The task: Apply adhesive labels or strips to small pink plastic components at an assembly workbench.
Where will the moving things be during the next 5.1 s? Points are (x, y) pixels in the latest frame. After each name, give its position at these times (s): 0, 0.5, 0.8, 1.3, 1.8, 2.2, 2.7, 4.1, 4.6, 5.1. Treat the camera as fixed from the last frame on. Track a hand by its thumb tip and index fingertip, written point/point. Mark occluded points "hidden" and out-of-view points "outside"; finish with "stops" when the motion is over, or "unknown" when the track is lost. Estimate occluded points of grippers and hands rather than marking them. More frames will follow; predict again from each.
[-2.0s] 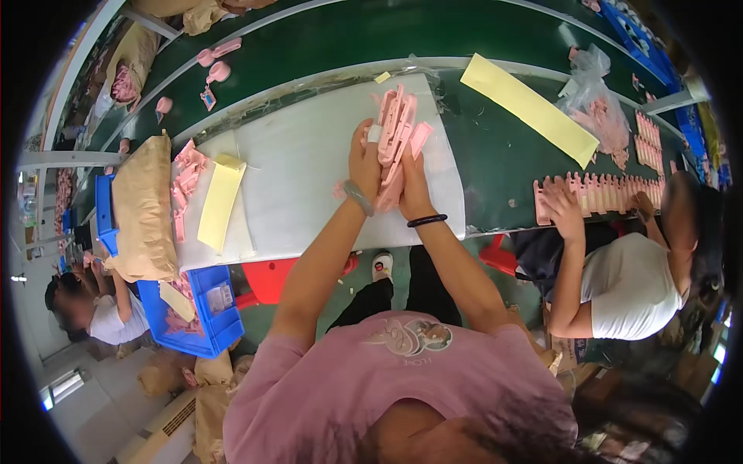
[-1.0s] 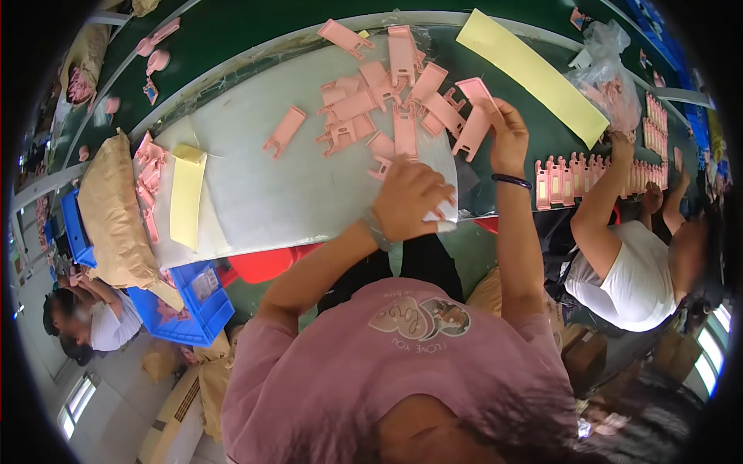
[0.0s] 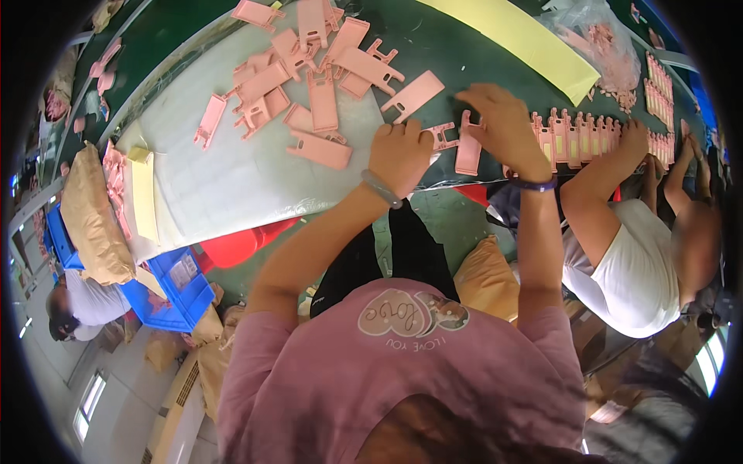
yellow label sheet: (143, 195) (143, 195) (143, 195) (143, 195) (143, 195) (143, 195) (143, 195) (129, 193) (130, 203) (171, 234)
pink plastic plate: (469, 145) (474, 137) (479, 134) stops
pink plastic plate: (434, 139) (447, 141) (455, 135) stops
pink plastic plate: (413, 95) (413, 95) (419, 86) (427, 146) (432, 141) stops
pink plastic plate: (358, 79) (358, 79) (358, 79) (358, 79) (369, 95) (377, 109) (412, 153) (411, 139) stops
pink plastic plate: (369, 68) (369, 68) (369, 68) (369, 68) (368, 64) (385, 96) (406, 100) (398, 55) stops
left hand: (422, 156)/(424, 147) (416, 127)/(426, 99) (410, 97)/(412, 74) (412, 167)/(429, 164) (345, 99)/(356, 79) (371, 140)/(385, 132) (413, 131)/(402, 94) (157, 162)/(152, 164) (163, 182)/(160, 171) (196, 216)/(189, 172)
right hand: (476, 122)/(467, 101) (446, 171)/(448, 147) (443, 169)/(442, 153) (452, 172)/(451, 160) (434, 174)/(434, 152) (435, 173)/(437, 150) (435, 171)/(437, 148) (455, 162)/(448, 141) (271, 181)/(261, 146) (243, 179)/(231, 162)

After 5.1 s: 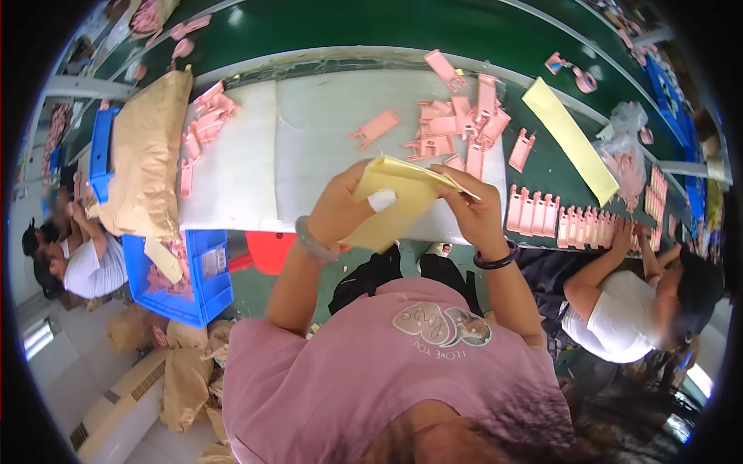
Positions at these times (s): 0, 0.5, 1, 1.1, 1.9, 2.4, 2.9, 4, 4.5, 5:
yellow label sheet: (395, 200) (482, 234) (562, 247) (570, 247) (553, 261) (551, 257) (557, 267) (554, 247) (553, 253) (547, 245)
left hand: (390, 199)/(383, 159) (457, 204)/(461, 198) (478, 223)/(478, 216) (479, 222)/(479, 216) (508, 254)/(506, 244) (507, 245)/(502, 241) (523, 273)/(530, 267) (521, 241)/(518, 238) (521, 263)/(522, 254) (521, 248)/(524, 237)
right hand: (442, 190)/(435, 173) (499, 236)/(515, 191) (513, 272)/(514, 262) (516, 286)/(518, 270) (530, 266)/(536, 255) (528, 258)/(532, 251) (552, 224)/(552, 221) (542, 245)/(548, 236) (541, 222)/(543, 220) (539, 239)/(544, 235)

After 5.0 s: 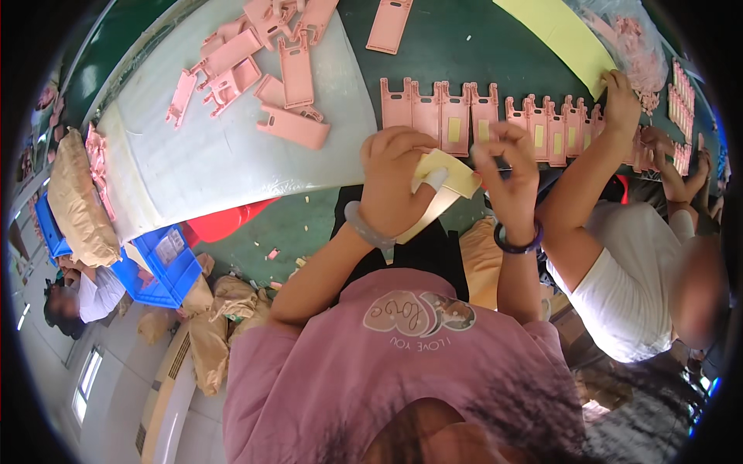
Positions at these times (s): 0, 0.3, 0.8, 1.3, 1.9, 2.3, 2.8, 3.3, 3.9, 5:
yellow label sheet: (442, 186) (405, 196) (433, 179) (411, 208) (410, 180) (404, 194) (424, 182) (402, 153) (382, 188) (300, 196)
pink plastic plate: (484, 116) (484, 116) (484, 116) (484, 116) (484, 116) (488, 118) (478, 85) (493, 35) (520, 27) (524, 40)
pink plastic plate: (455, 121) (455, 121) (455, 121) (455, 121) (456, 117) (457, 115) (448, 83) (465, 34) (495, 21) hidden
pink plastic plate: (426, 116) (426, 116) (426, 116) (426, 116) (426, 116) (429, 118) (417, 89) (434, 37) (466, 33) hidden
pink plastic plate: (397, 110) (397, 110) (397, 110) (397, 110) (397, 110) (395, 113) (387, 93) (405, 36) (420, 25) (420, 25)
pink plastic plate: (389, 24) (389, 24) (389, 24) (389, 24) (389, 24) (389, 24) (389, 24) (389, 24) (389, 24) outside
pink plastic plate: (274, 93) (274, 93) (274, 93) (274, 93) (274, 93) (274, 93) (274, 93) (274, 93) (274, 93) (285, 112)
small yellow label: hidden (460, 198) (424, 131) (424, 131) (427, 130) (429, 130) (422, 101) (439, 49) (466, 41) hidden
small yellow label: hidden hidden hidden hidden (398, 128) (395, 128) (395, 105) (412, 45) (423, 33) (423, 33)
left hand: (434, 176)/(436, 158) (385, 181)/(383, 169) (417, 182)/(417, 164) (394, 188)/(395, 167) (390, 174)/(391, 154) (387, 192)/(388, 181) (407, 176)/(409, 167) (423, 117)/(430, 104) (385, 156)/(389, 134) (294, 163)/(305, 151)
right hand: (470, 157)/(478, 150) (470, 196)/(479, 187) (432, 123)/(437, 113) (434, 200)/(443, 191) (411, 111)/(414, 99) (431, 148)/(437, 115) (437, 122)/(442, 92) (454, 68)/(457, 42) (476, 41)/(478, 14) (445, 14)/outside

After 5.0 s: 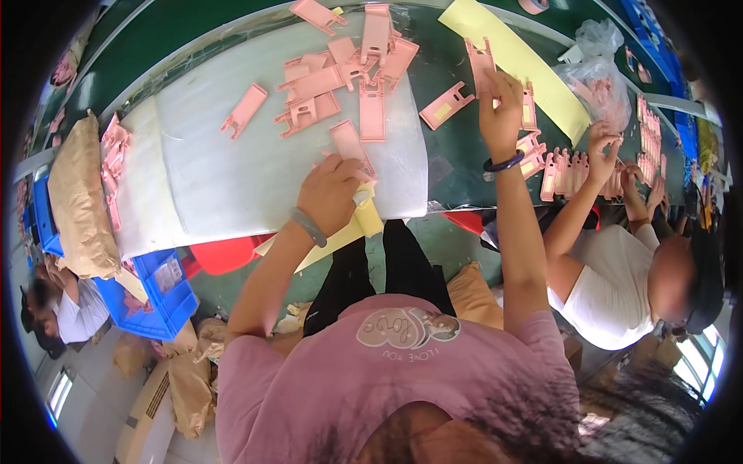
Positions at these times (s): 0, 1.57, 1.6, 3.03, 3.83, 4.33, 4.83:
yellow label sheet: (348, 226) (339, 221) (337, 220) (412, 239) (476, 220) (452, 244) (456, 221)
pink plastic plate: (482, 67) (469, 165) (469, 165) (469, 165) (469, 165) (469, 165) (461, 168)
pink plastic plate: (360, 160) (360, 160) (360, 160) (360, 160) (484, 175) stops
pink plastic plate: (351, 147) (351, 149) (350, 148) (394, 164) stops
pink plastic plate: (373, 110) (373, 112) (373, 110) (419, 165) stops
left hand: (345, 195)/(357, 186) (330, 190)/(335, 182) (329, 190)/(332, 183) (406, 217)/(409, 214) (466, 216)/(469, 207) (438, 208)/(442, 214) (442, 216)/(444, 208)
right hand: (480, 86)/(483, 72) (390, 152)/(384, 136) (387, 151)/(381, 136) (426, 224)/(428, 212) (491, 167)/(504, 150) (484, 243)/(490, 237) (462, 170)/(463, 164)

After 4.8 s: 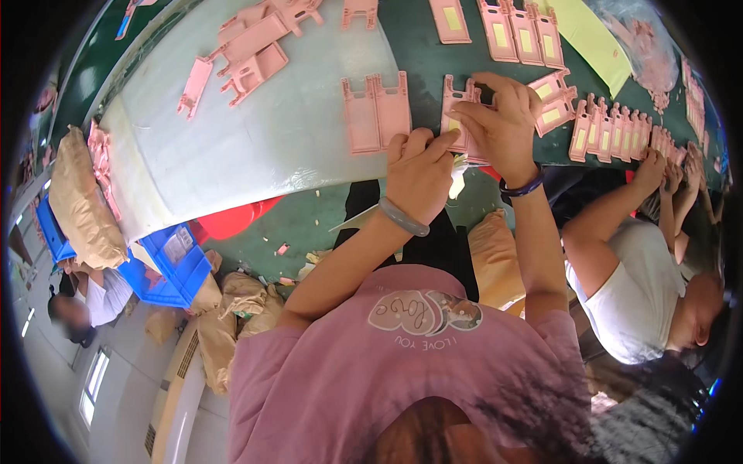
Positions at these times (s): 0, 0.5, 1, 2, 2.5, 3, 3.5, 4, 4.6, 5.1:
yellow label sheet: (457, 177) (447, 194) (406, 182) (400, 190) (398, 186) (393, 214) (378, 221) (358, 216) (385, 187) (433, 181)
pink plastic plate: (457, 113) (506, 117) stops
pink plastic plate: (479, 121) (479, 121) (479, 121) (501, 115) (528, 126) (528, 126) (528, 126) (528, 126) (528, 126) (537, 120)
pink plastic plate: (361, 117) (361, 117) (361, 117) (361, 111) (368, 116) (368, 116) (368, 116) (368, 116) (368, 115) (426, 115)
pink plastic plate: (392, 111) (392, 111) (391, 114) (441, 117) (475, 111) (475, 111) (475, 111) (475, 111) (475, 111) (489, 105)
small yellow label: (455, 119) (506, 124) stops
small yellow label: hidden hidden (402, 118) (443, 121) (479, 117) stops
small yellow label: hidden hidden hidden hidden hidden hidden hidden (405, 154) (369, 122) (429, 127)
left hand: (440, 171)/(442, 161) (435, 189)/(438, 178) (388, 177)/(388, 169) (385, 184)/(378, 180) (384, 182)/(388, 166) (376, 198)/(384, 159) (361, 184)/(346, 151) (342, 184)/(338, 176) (355, 170)/(368, 160) (424, 160)/(431, 154)
right hand: (461, 115)/(462, 106) (455, 198)/(457, 191) (402, 119)/(403, 113) (444, 152)/(439, 125) (413, 180)/(407, 160) (429, 186)/(405, 174) (411, 186)/(408, 164) (422, 144)/(423, 137) (380, 109)/(386, 64) (465, 143)/(470, 113)

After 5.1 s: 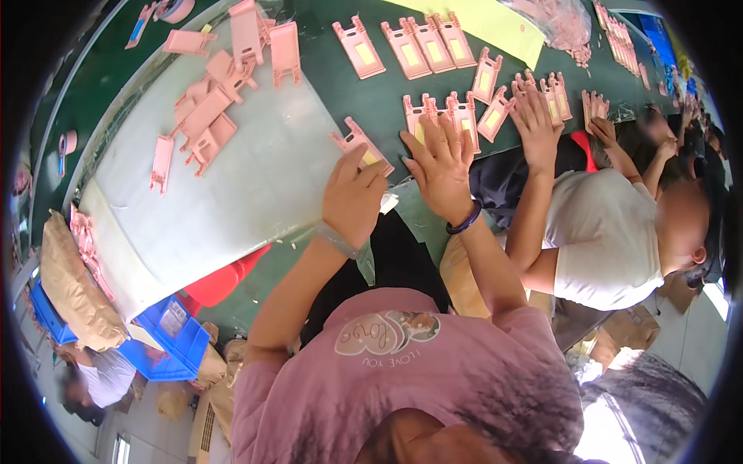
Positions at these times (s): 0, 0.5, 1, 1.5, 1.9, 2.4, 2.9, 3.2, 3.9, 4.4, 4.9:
yellow label sheet: (387, 204) (420, 194) (423, 188) (432, 190) (428, 194) (422, 200) (417, 206) (421, 199) (421, 171) (415, 190) (468, 189)
pink plastic plate: (455, 41) (455, 41) (455, 41) (455, 41) (455, 41) (455, 41) (455, 41) (455, 41) (457, 39) (455, 79) (506, 100)
pink plastic plate: (432, 44) (432, 44) (432, 44) (432, 44) (432, 44) (432, 44) (432, 44) (432, 44) (435, 43) (432, 85) (489, 103)
pink plastic plate: (406, 49) (406, 49) (406, 49) (406, 49) (406, 49) (406, 49) (406, 49) (406, 49) (406, 49) (411, 95) (473, 108)
pink plastic plate: (359, 48) (359, 48) (359, 48) (359, 48) (359, 48) (359, 48) (359, 48) (359, 48) (359, 48) (384, 95) (456, 106)
pink plastic plate: (437, 126) (437, 126) (437, 126) (437, 126) (437, 126) (437, 126) (437, 126) (442, 108) hidden hidden hidden
pink plastic plate: (463, 119) (462, 119) (462, 119) (471, 134) (468, 128) (472, 120) (475, 121) (468, 116) hidden hidden hidden
pink plastic plate: (362, 147) (379, 136) (380, 132) (388, 139) (388, 139) (388, 139) (390, 136) (405, 129) hidden hidden hidden
pink plastic plate: (486, 77) (489, 71) (498, 105) (488, 102) (484, 104) (480, 94) (493, 104) (493, 104) hidden hidden hidden
pink plastic plate: (496, 114) (509, 119) (522, 124) (527, 124) (510, 127) (513, 92) (514, 100) (514, 100) hidden hidden hidden
small yellow label: (410, 56) (410, 56) (410, 56) (410, 56) (410, 56) (410, 56) (410, 56) (410, 56) (410, 56) (416, 105) (478, 118)
small yellow label: (365, 55) (365, 55) (365, 55) (365, 55) (365, 55) (365, 55) (365, 55) (365, 55) (365, 55) (391, 106) (460, 114)
small yellow label: (369, 157) (374, 153) (379, 150) (384, 147) (384, 147) (384, 147) hidden hidden hidden hidden hidden
left hand: (374, 187)/(379, 180) (403, 185)/(413, 180) (406, 184)/(412, 181) (418, 183)/(422, 180) (470, 180)/(468, 174) (464, 167)/(465, 165) (391, 198)/(400, 189) (404, 190)/(410, 184) (417, 144)/(412, 138) (404, 170)/(402, 162) (453, 177)/(458, 168)
right hand: (407, 161)/(403, 133) (465, 109)/(476, 84) (478, 131)/(479, 122) (494, 132)/(500, 118) (512, 136)/(514, 117) (495, 113)/(495, 99) (438, 170)/(436, 143) (426, 165)/(424, 140) (432, 87)/(439, 61) (423, 131)/(425, 100) (479, 140)/(484, 117)

